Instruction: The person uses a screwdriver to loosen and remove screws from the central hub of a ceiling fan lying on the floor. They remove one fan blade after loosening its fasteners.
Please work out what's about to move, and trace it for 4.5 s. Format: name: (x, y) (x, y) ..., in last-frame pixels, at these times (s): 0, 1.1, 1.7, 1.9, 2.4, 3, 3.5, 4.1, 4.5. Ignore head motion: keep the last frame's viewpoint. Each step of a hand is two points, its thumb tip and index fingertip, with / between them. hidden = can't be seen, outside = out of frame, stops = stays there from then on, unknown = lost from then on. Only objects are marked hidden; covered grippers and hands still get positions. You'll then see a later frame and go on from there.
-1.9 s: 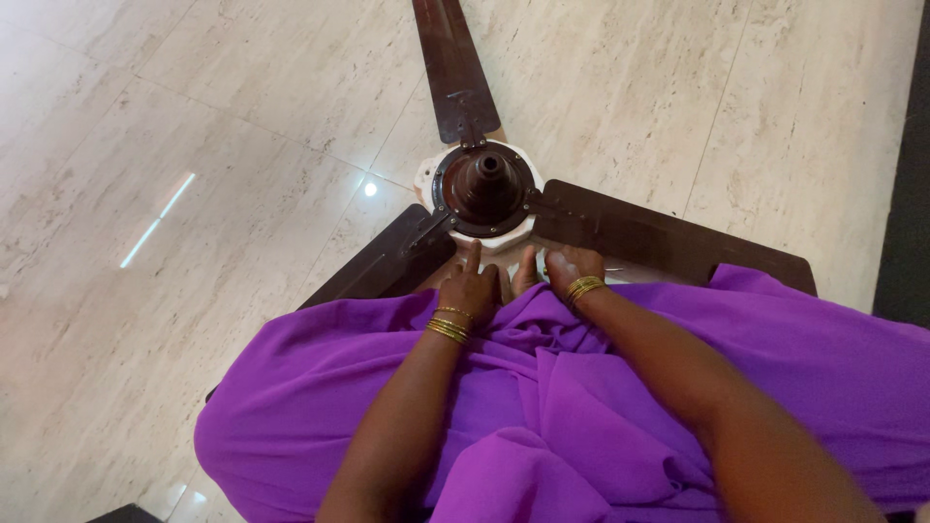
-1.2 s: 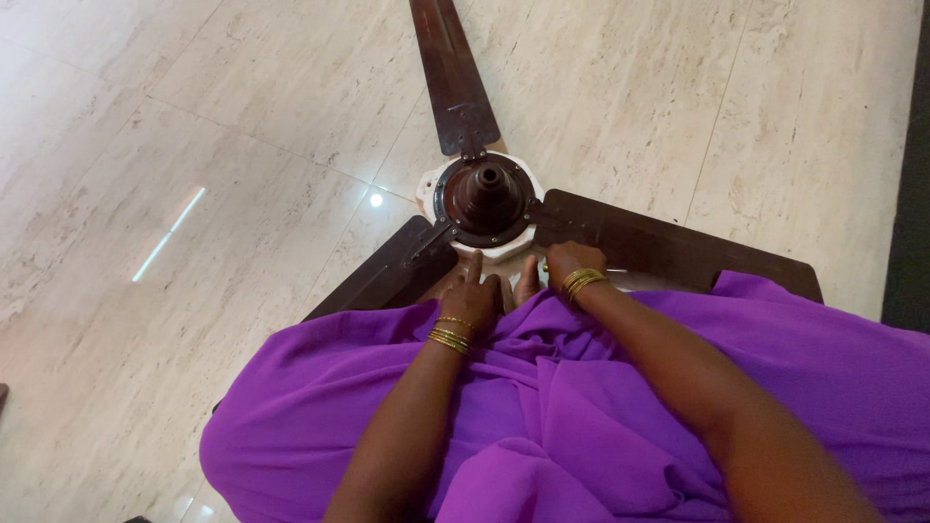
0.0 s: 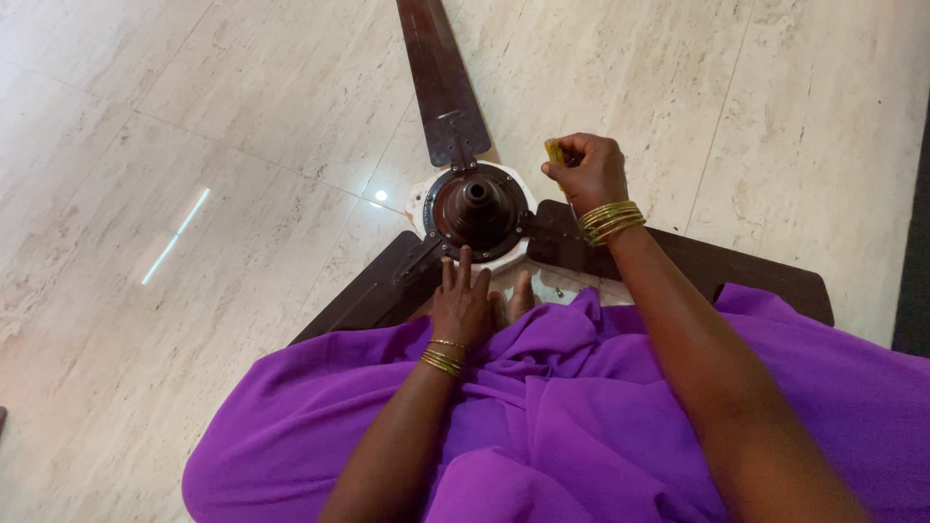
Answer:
yellow-handled screwdriver: (558, 160) (565, 141) (555, 158) (540, 178) (527, 199) stops
right hand: (544, 166)/(552, 150) (557, 127)/(563, 117) (552, 151)/(557, 141) (535, 175)/(539, 164) (521, 194)/(524, 182) (518, 195)/(525, 185) (519, 197)/(524, 187) (514, 195)/(514, 177) (517, 190)/(528, 172)

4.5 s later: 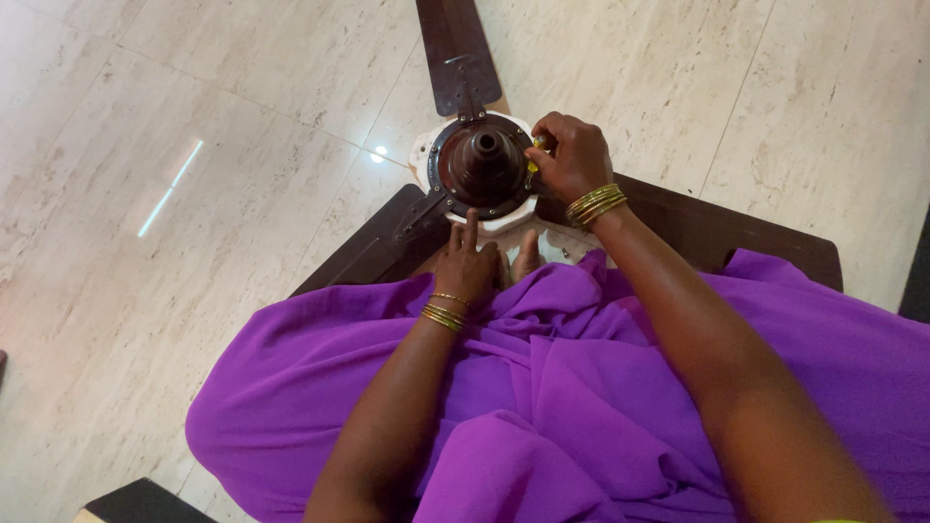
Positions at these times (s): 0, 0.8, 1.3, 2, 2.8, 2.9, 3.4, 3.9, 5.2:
right hand: (525, 154)/(536, 135) (525, 158)/(532, 145) (524, 156)/(540, 160) (527, 150)/(543, 154) (524, 167)/(535, 164) (524, 166)/(533, 164) (534, 160)/(563, 169) (532, 162)/(556, 159) (530, 176)/(545, 163)

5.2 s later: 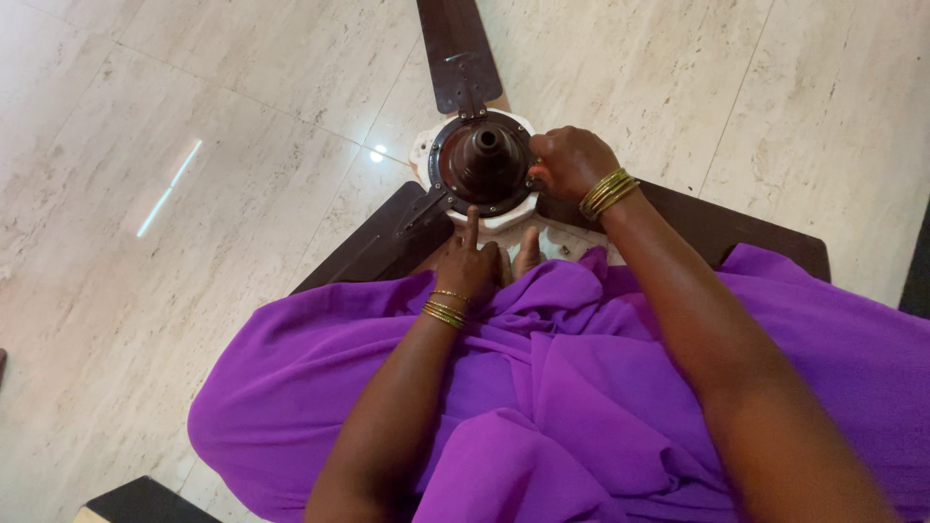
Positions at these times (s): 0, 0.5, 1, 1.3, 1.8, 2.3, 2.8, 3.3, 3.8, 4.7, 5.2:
right hand: (530, 172)/(545, 160) (536, 172)/(543, 161) (530, 151)/(545, 155) (531, 140)/(551, 138) (521, 149)/(543, 150) (524, 157)/(533, 153) (530, 144)/(546, 140) (524, 149)/(542, 147) (539, 162)/(521, 147) (521, 147)/(541, 130) (524, 148)/(519, 129)

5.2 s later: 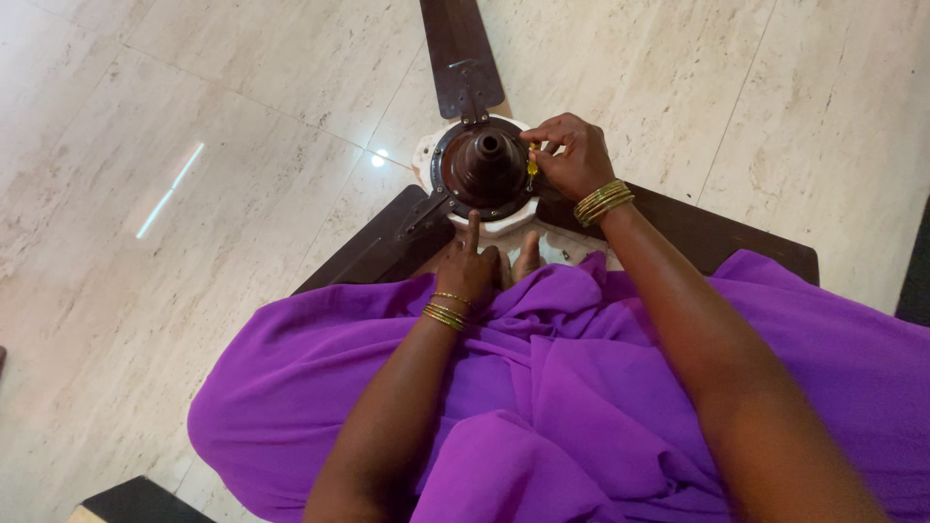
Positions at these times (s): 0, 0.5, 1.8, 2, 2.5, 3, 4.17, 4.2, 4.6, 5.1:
right hand: (530, 156)/(524, 137) (538, 145)/(539, 130) (536, 145)/(540, 130) (537, 146)/(536, 135) (538, 145)/(543, 130) (536, 148)/(543, 138) stops

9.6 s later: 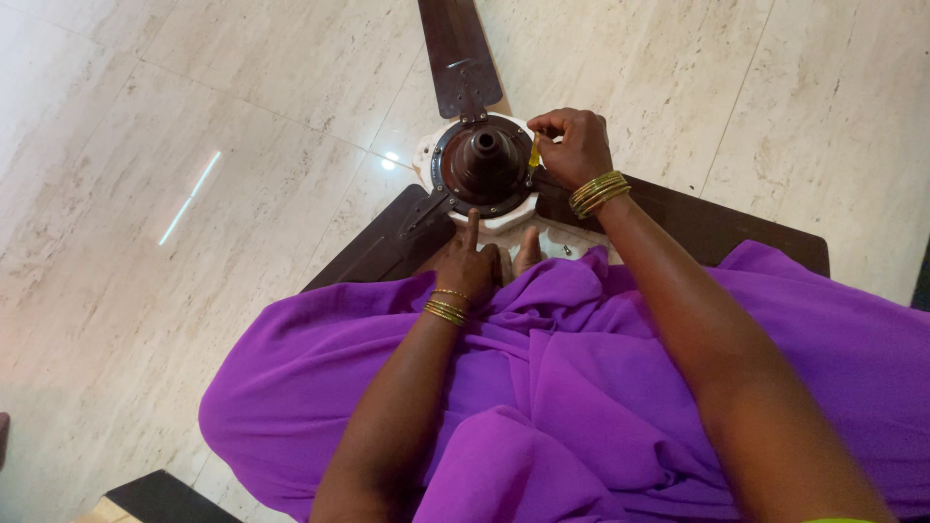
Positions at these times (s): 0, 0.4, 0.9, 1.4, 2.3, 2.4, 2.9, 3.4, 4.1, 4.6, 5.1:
right hand: (534, 134)/(531, 126) (532, 134)/(537, 123) (526, 139)/(535, 128) (525, 141)/(524, 132) (519, 143)/(518, 128) (519, 147)/(519, 130) (527, 137)/(526, 127) stops

